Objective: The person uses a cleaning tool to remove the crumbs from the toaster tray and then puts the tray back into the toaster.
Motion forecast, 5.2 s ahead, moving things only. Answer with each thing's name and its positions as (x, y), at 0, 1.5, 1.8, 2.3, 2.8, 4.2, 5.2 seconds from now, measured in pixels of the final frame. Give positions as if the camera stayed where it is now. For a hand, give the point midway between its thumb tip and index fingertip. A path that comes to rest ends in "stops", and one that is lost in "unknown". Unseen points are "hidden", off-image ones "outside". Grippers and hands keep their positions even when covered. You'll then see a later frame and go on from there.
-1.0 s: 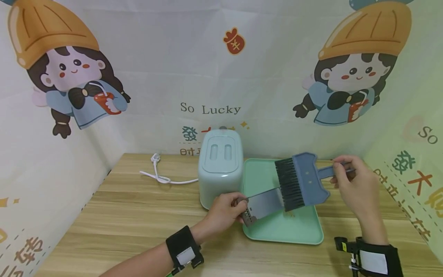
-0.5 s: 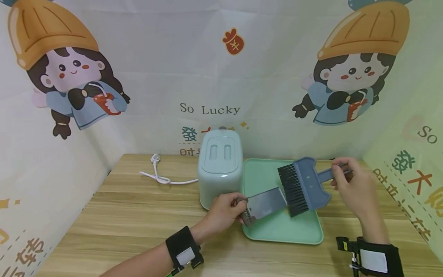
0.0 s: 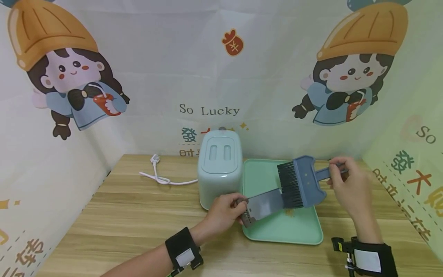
blue hand brush with black bristles: (308, 182) (307, 192) (314, 186) (313, 182) (290, 188) (315, 179) (316, 188)
right hand: (318, 162) (316, 168) (325, 164) (323, 161) (303, 164) (326, 160) (322, 164)

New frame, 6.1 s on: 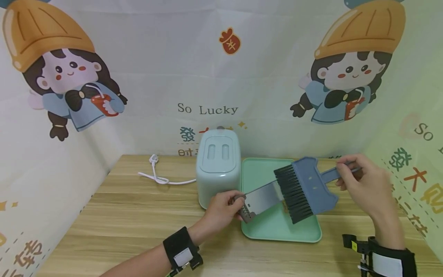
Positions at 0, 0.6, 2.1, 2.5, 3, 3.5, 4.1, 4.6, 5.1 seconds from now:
blue hand brush with black bristles: (314, 185) (321, 182) (359, 167) (362, 175) (358, 188) (356, 190) (355, 193) (354, 196) hidden
right hand: (323, 164) (331, 162) (371, 175) (363, 185) (359, 194) unknown

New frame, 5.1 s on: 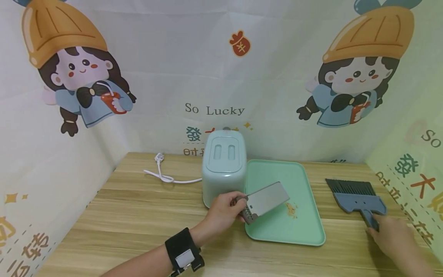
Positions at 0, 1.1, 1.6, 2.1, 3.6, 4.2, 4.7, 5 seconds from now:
metal toaster crumb tray: (266, 201) (267, 200) (267, 199) (266, 199) (267, 214) (256, 231) (241, 245) (229, 246)
left hand: (241, 195) (242, 195) (242, 195) (243, 195) (213, 155) stops

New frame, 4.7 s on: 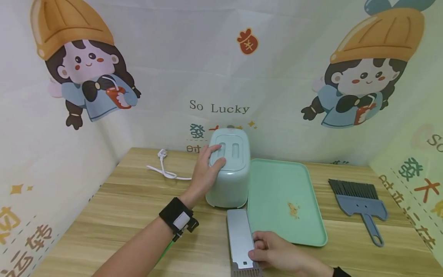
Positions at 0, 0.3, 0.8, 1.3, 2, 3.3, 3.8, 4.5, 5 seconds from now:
metal toaster crumb tray: (242, 243) (230, 243) (225, 234) (223, 226) (224, 221) (225, 219) (226, 218) stops
right hand: (239, 241) (228, 241) (224, 233) (222, 221) (225, 215) (230, 210) (239, 204) (235, 206) (235, 201)

